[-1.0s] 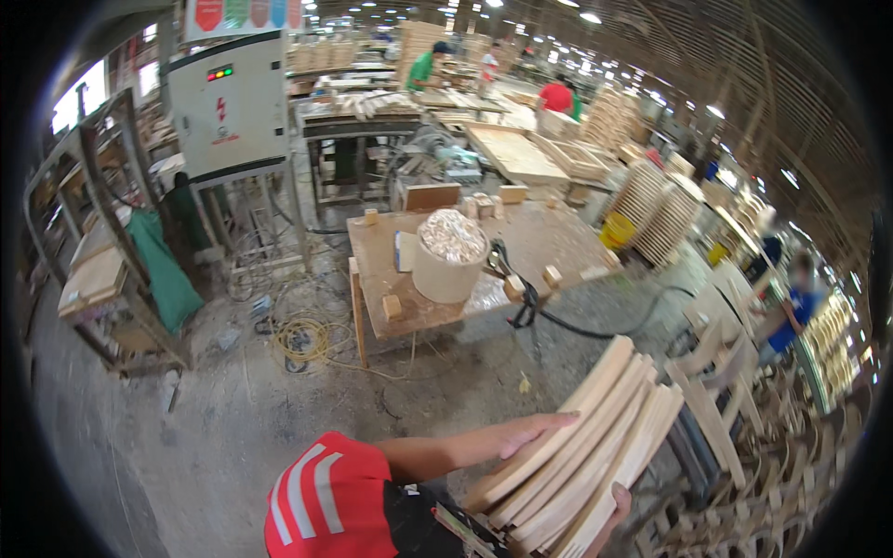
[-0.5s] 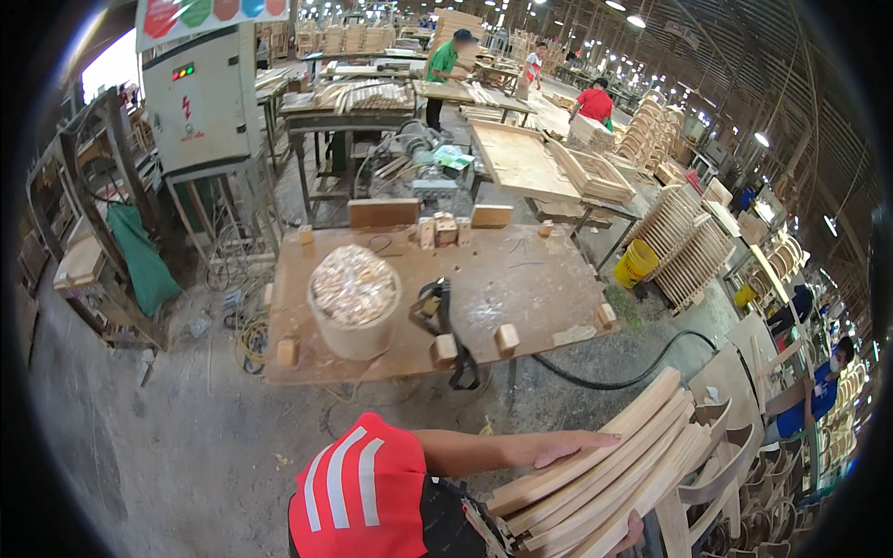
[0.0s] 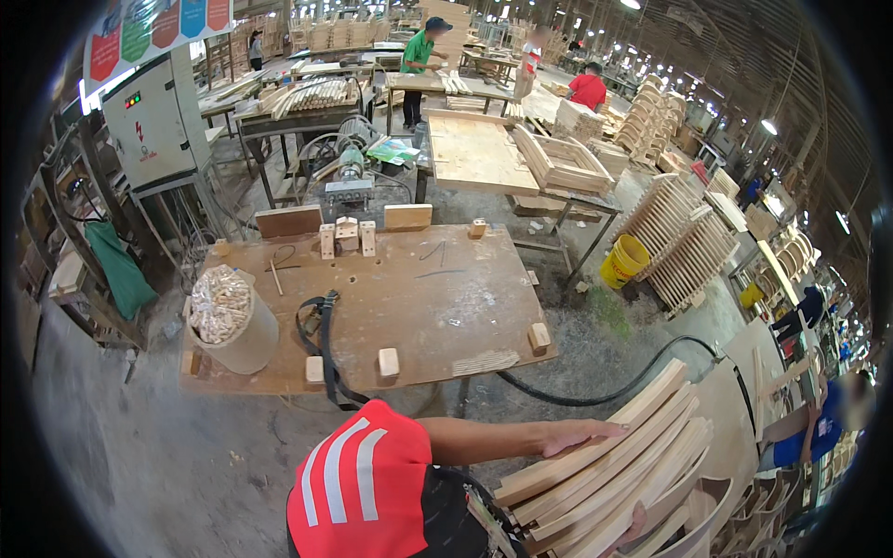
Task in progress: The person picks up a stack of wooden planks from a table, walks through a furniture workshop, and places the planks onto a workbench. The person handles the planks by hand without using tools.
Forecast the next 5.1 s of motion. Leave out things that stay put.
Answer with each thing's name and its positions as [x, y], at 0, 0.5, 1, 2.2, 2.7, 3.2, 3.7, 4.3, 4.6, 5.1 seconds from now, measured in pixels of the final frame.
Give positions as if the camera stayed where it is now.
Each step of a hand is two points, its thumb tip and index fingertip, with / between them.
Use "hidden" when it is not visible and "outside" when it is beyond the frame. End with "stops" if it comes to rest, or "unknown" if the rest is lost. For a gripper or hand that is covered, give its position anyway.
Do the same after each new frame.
stack of curved wooden planks: [617, 472] [671, 368] [689, 306] [680, 199] [656, 167] [632, 145] [622, 137] [592, 118] [577, 113] [542, 105]
left hand: [627, 428]/[635, 449] [669, 334]/[677, 352] [689, 269]/[694, 286] [673, 186]/[678, 194] [648, 156]/[653, 161] [626, 137]/[628, 141] [616, 129]/[618, 132] [585, 114]/[586, 115] [572, 111]/[570, 112] [541, 105]/[538, 108]

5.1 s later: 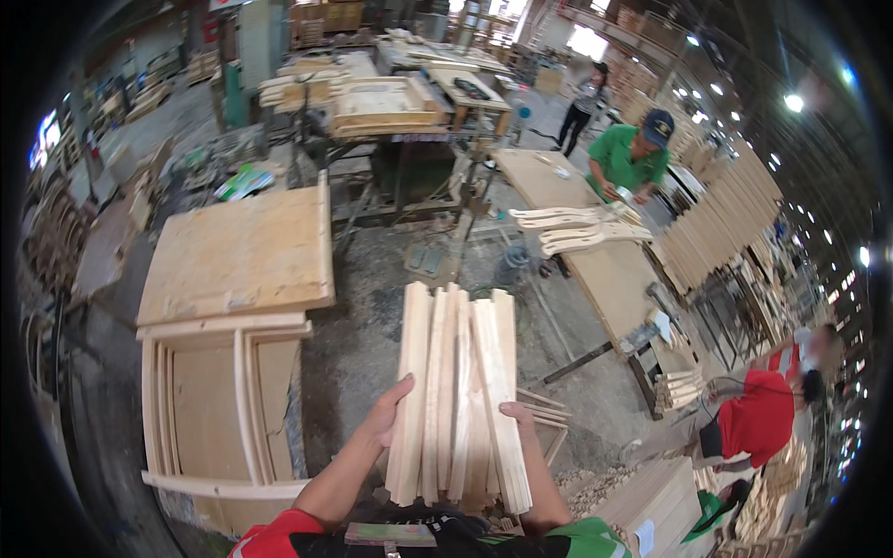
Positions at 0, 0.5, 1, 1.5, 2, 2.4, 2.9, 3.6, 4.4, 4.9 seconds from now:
stack of curved wooden planks: [453, 393] [488, 311] [403, 213] [387, 161] [397, 118] [385, 104] [379, 98] [374, 108] [374, 96] [372, 98]
left hand: [410, 379]/[434, 382] [436, 284]/[458, 290] [363, 194]/[384, 198] [349, 145]/[363, 150] [375, 104]/[386, 109] [366, 87]/[376, 91] [362, 87]/[372, 92] [364, 102]/[353, 111] [365, 93]/[353, 97] [368, 104]/[356, 107]
right hand: [504, 408]/[476, 399] [533, 318]/[502, 317] [443, 205]/[418, 208] [408, 155]/[392, 162] [420, 111]/[408, 119] [408, 97]/[400, 102] [397, 85]/[389, 93] [386, 99]/[386, 109] [350, 73]/[350, 60] [327, 81]/[323, 68]

